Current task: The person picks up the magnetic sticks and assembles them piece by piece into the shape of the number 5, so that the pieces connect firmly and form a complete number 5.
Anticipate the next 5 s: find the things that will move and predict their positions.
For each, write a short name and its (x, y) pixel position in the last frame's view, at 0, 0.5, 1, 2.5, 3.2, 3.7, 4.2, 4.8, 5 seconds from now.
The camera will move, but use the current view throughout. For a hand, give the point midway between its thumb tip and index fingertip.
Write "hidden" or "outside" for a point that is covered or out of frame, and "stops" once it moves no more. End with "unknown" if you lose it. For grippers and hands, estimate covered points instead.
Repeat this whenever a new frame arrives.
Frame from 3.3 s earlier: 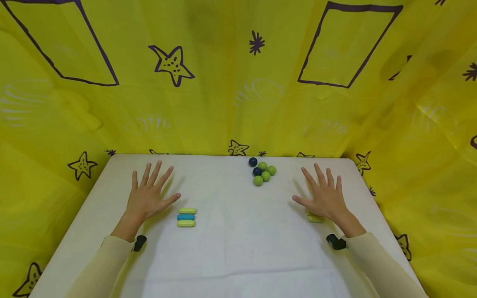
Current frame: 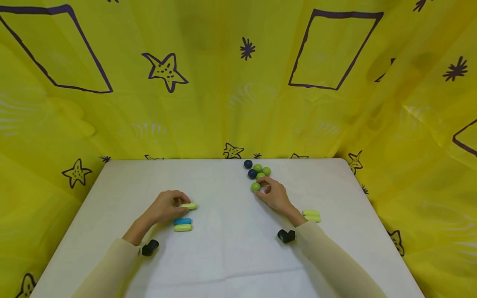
light green magnetic stick: (189, 206) (203, 200) (216, 195) (243, 194) (247, 194) (248, 194) stops
green magnetic ball: (256, 187) (256, 189) (257, 190) (256, 192) (258, 193) (260, 193) stops
left hand: (191, 208) (207, 201) (221, 197) (247, 195) (251, 195) (251, 195) (254, 186) (257, 173) (258, 172)
right hand: (259, 188) (259, 189) (260, 190) (260, 193) (261, 194) (263, 194) stops

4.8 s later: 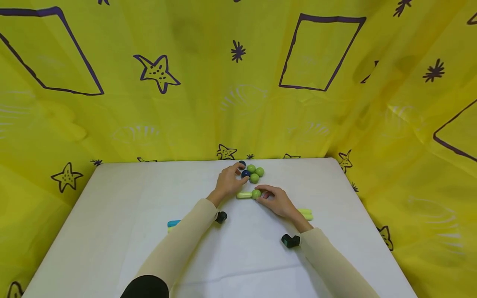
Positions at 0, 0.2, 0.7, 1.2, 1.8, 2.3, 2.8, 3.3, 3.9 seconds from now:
dark blue magnetic ball: (246, 174) (246, 174) (245, 173) (244, 174) (240, 177) (233, 183) (228, 192) stops
left hand: (250, 173) (252, 172) (251, 172) (250, 174) (245, 178) (238, 183) (233, 193) stops

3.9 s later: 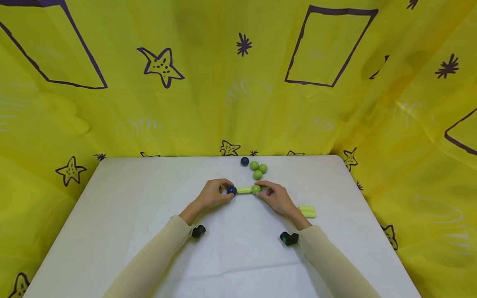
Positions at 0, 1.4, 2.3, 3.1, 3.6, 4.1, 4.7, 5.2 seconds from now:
blue magnetic stick: (179, 219) (179, 219) (179, 219) (179, 215) (180, 214) (181, 213) (188, 202) (199, 200)
left hand: (237, 192) (222, 188) (188, 211) (182, 213) (184, 216) (187, 214) (192, 204) (203, 201)

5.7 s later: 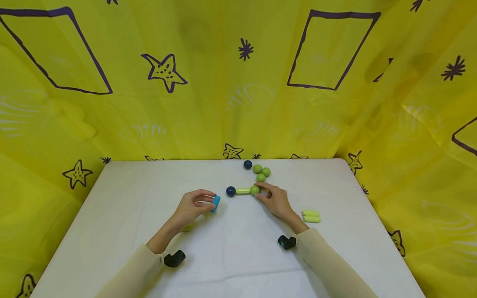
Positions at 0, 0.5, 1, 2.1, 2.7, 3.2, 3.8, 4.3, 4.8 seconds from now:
blue magnetic stick: (215, 204) (224, 203) (229, 202) (231, 202) (231, 202) (233, 207) stops
left hand: (218, 202) (228, 200) (233, 199) (235, 200) (235, 200) (232, 202) (228, 197) (242, 179) (258, 175)

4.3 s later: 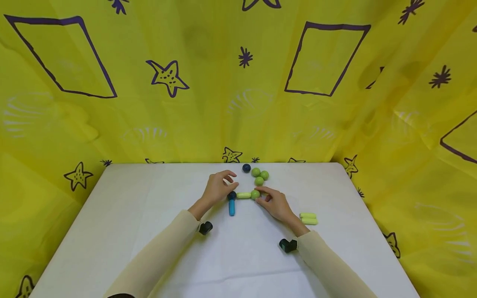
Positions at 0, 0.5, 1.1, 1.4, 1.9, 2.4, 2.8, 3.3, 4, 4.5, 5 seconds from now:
green magnetic ball: (259, 180) (259, 180) (259, 181) (258, 180) (257, 180) (255, 180) (251, 177) (242, 181) (229, 204) (228, 214) (228, 215)
left hand: (241, 181) (256, 178) (264, 181) (263, 181) (261, 181) (260, 181) (256, 178) (246, 183) (232, 206) (232, 215) (232, 217)

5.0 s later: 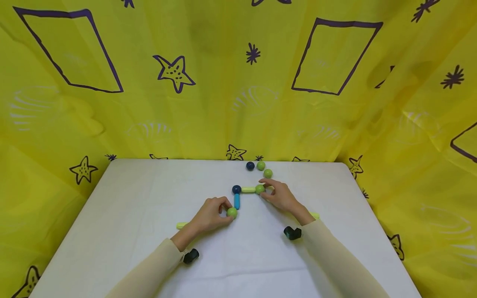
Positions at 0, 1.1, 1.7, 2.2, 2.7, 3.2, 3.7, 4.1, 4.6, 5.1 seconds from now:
right hand: (263, 188) (241, 198) (239, 204) (239, 202) (239, 201) (239, 201) (240, 202) (241, 202) (240, 202) (248, 197)

